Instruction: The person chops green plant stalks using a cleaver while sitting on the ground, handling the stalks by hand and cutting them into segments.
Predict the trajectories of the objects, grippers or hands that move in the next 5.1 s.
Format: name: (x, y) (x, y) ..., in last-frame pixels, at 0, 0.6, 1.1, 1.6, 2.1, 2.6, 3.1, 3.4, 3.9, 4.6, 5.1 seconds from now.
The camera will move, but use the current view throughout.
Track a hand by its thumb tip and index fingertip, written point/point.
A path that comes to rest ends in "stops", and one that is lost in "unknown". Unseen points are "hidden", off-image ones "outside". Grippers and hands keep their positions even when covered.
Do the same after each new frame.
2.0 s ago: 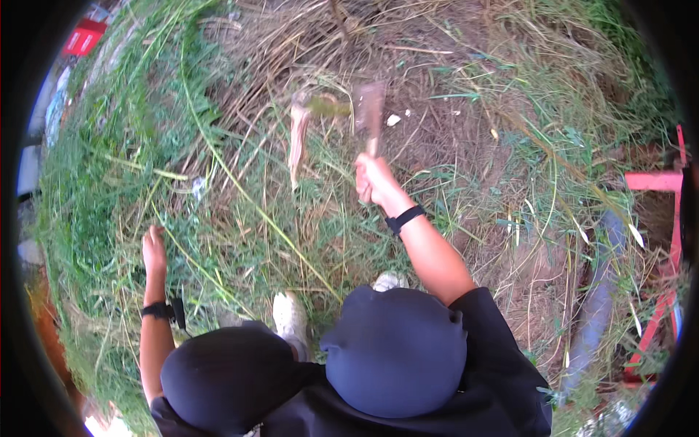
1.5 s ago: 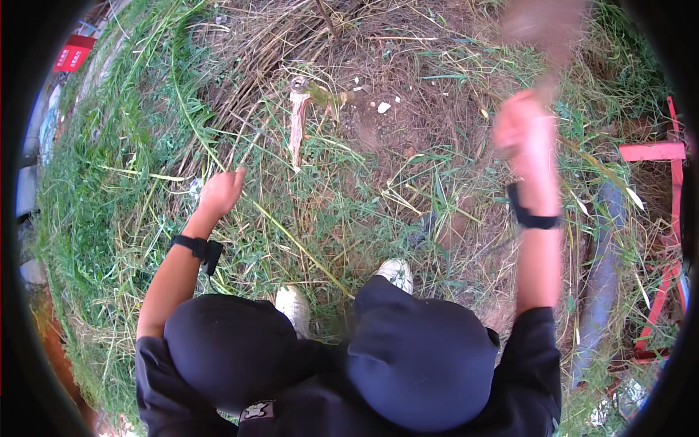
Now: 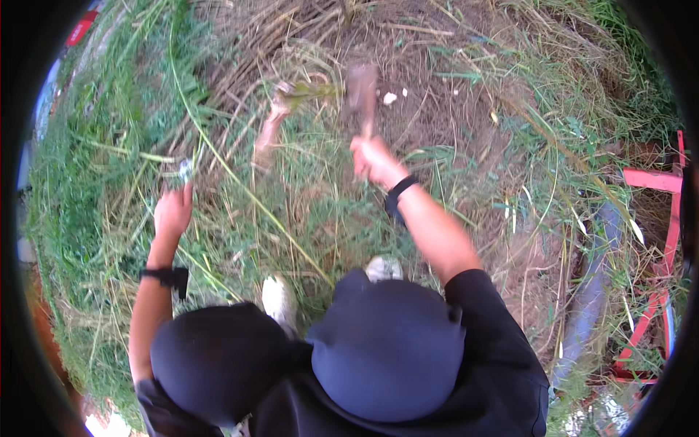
rusty cleaver with wooden handle: (364, 104) (632, 117) (354, 93) (498, 46) (364, 95) (366, 83) (357, 82) (348, 94) (396, 84) hidden (356, 92)
thick green stalk with peeled strip: (303, 94) (303, 94) (303, 94) (303, 94) (303, 94) (303, 94) (303, 94) (283, 92) (263, 91) (277, 112) (273, 119)
left hand: (189, 185)/(181, 202) (237, 136)/(227, 151) (178, 185)/(175, 200) (247, 129)/(237, 143) (199, 163)/(193, 174) (237, 119)/(230, 138) (279, 90)/(271, 69) (320, 60)/(310, 47) (249, 89)/(222, 99) (246, 122)/(230, 137) (247, 125)/(235, 139)
right hand: (351, 142)/(354, 149) (555, 118)/(550, 123) (349, 131)/(358, 139) (479, 110)/(478, 116) (351, 131)/(358, 140) (361, 116)/(379, 122) (349, 123)/(353, 129) (337, 131)/(340, 144) (369, 118)/(374, 127) (446, 11)/(442, 25) (352, 135)/(357, 140)

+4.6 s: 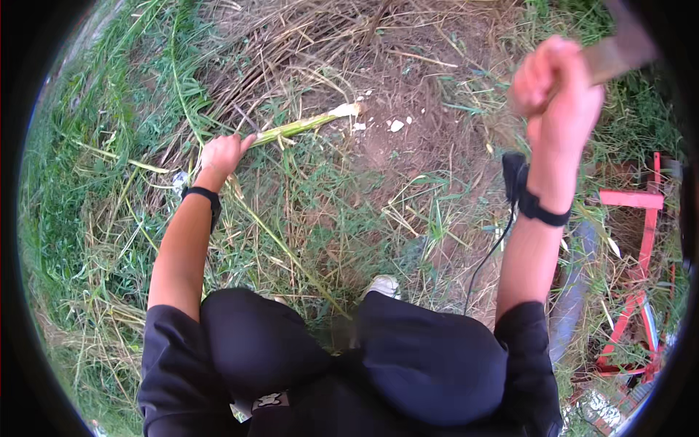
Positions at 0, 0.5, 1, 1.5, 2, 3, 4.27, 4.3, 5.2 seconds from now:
rusty cleaver with wooden handle: (620, 52) (368, 118) (380, 131) (615, 58) (371, 136) (524, 189) (535, 37) (536, 28) (530, 68)
thick green stalk with peeled strip: (286, 130) (282, 137) (294, 149) (288, 151) (255, 144) (143, 173) hidden hidden hidden
thin dry brown stalk: (377, 17) (377, 17) (377, 17) (377, 17) (377, 17) (377, 17) hidden hidden (323, 17)
left hand: (254, 138)/(233, 151) (255, 141)/(238, 154) (269, 160)/(260, 179) (263, 164)/(253, 180) (223, 170)/(217, 190) (113, 178)/(71, 145) unknown
right hand: (489, 70)/(483, 82) (360, 160)/(366, 166) (369, 160)/(387, 174) (502, 65)/(507, 93) (357, 178)/(364, 185) (500, 231)/(496, 239) (516, 102)/(515, 115) (510, 78)/(507, 90) (508, 55)/(513, 71)

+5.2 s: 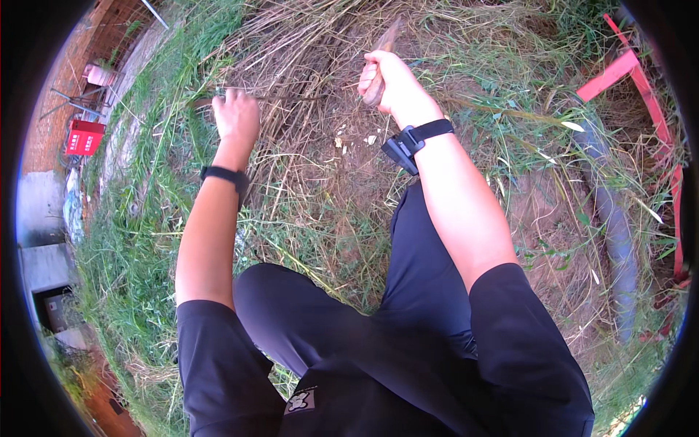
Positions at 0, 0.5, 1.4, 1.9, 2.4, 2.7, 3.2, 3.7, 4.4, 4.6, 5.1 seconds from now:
rusty cleaver with wooden handle: (384, 49) (362, 23) (314, 82) (331, 76) (336, 108) (337, 113) (396, 149) (466, 166) (473, 177) (481, 180) (475, 180)
thin dry brown stalk: (273, 98) (274, 154) (314, 170) (309, 174) (315, 178) (291, 212) hidden hidden hidden hidden hidden
slender yellow-green stalk: (513, 111) (513, 111) (513, 111) (513, 111) (513, 111) (513, 111) (513, 111) (513, 111) (513, 111) (513, 111) (512, 83)
left hand: (246, 110)/(244, 105) (260, 177)/(259, 174) (297, 201)/(297, 208) (299, 201)/(297, 208) (297, 203)/(296, 213) (285, 228)/(282, 236) (157, 320)/(147, 318) (177, 285)/(168, 280) (236, 110)/(240, 91) (371, 76)/(376, 68) (517, 112)/(516, 111)
right hand: (365, 55)/(373, 62) (348, 44)/(361, 55) (326, 96)/(330, 108) (349, 109)/(352, 112) (341, 128)/(349, 131) (356, 143)/(361, 143) (411, 184)/(419, 189) (466, 211)/(468, 219) stops

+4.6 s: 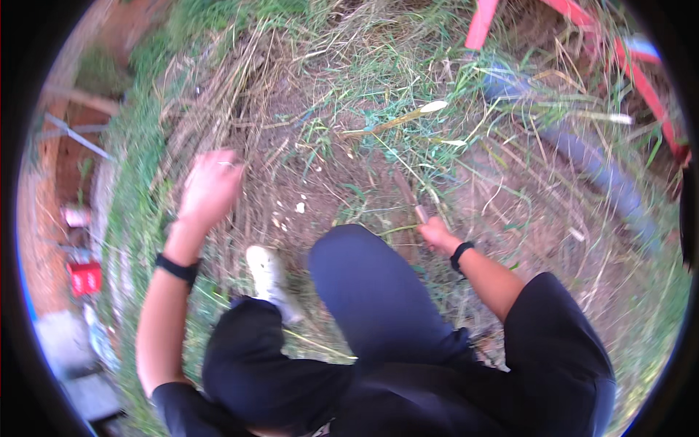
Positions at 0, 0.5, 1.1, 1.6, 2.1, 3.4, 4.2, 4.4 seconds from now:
rusty cleaver with wooden handle: (408, 194) (403, 196) (397, 194) (342, 133) (353, 132) (360, 149) (357, 166) (358, 162)
slender yellow-green stalk: (399, 120) (373, 90) (267, 184) (302, 208) (300, 209) (298, 210) (284, 200) (286, 199)
left hand: (228, 185)/(230, 175) (386, 120)/(385, 119) (245, 198)/(240, 202) (285, 231)/(279, 239) (285, 227)/(278, 234) (282, 231)/(275, 238) (264, 222)/(256, 229) (268, 221)/(260, 228)
right hand: (414, 228)/(418, 236) (410, 231)/(416, 238) (411, 227)/(425, 232) (357, 152)/(367, 167) (365, 144)/(369, 147) (373, 177)/(380, 177) (375, 192)/(385, 194) (373, 197)/(379, 202)

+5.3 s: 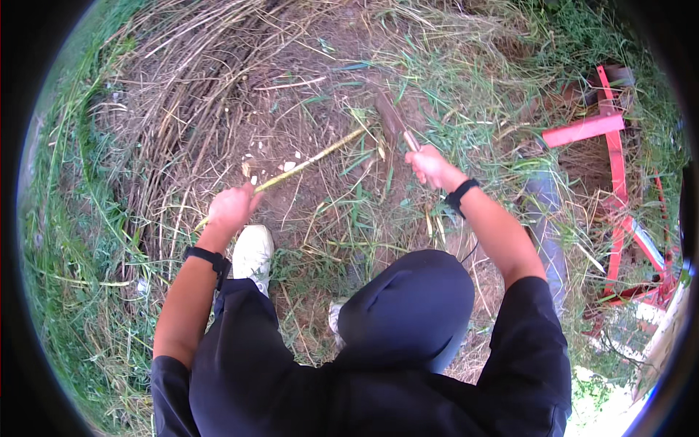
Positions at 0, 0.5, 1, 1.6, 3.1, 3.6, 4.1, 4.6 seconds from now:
rusty cleaver with wooden handle: (394, 120) (616, 33) (398, 106) (614, 24) outside (381, 106) hidden (386, 148)
slender yellow-green stalk: (286, 174) (289, 177) (285, 180) (285, 185) stops
left hand: (260, 195)/(244, 197) (259, 199)/(245, 202) (263, 199)/(247, 204) (263, 202)/(248, 209) (263, 207)/(248, 219) (265, 204)/(250, 214) (264, 208)/(248, 213) (254, 215)/(239, 202)
right hand: (405, 157)/(410, 161) (532, 9)/(528, 27) (406, 146)/(414, 149) (496, 25)/(490, 43) (452, 3)/(458, 19) (400, 154)/(411, 153) outside (393, 190)/(396, 194)

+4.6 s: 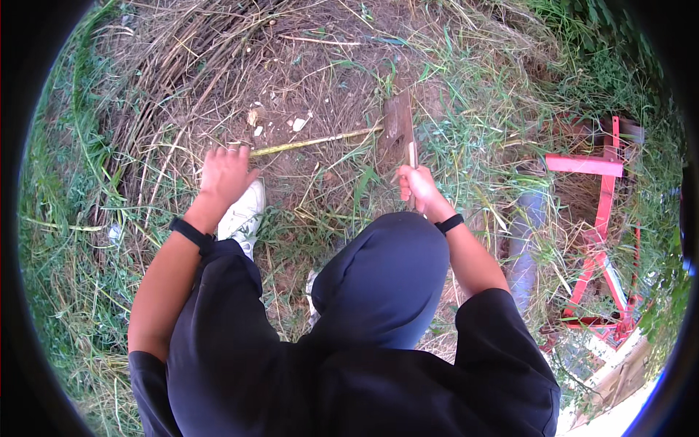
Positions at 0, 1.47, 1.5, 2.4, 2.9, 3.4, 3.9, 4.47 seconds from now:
rusty cleaver with wooden handle: (402, 129) (381, 198) (381, 200) (376, 213) (371, 219) (372, 222) (380, 226) (378, 229)
left hand: (253, 169)/(239, 152) (287, 113)/(305, 91) (298, 114)/(319, 94) (437, 157)/(424, 151) (418, 117)/(400, 109) unknown
right hand: (399, 171)/(401, 176) (380, 243)/(384, 244) (379, 245)/(382, 246) (371, 257)/(373, 256) (369, 264)/(373, 262) (369, 264)/(371, 264) (373, 261)/(377, 264) (372, 268)/(375, 269)

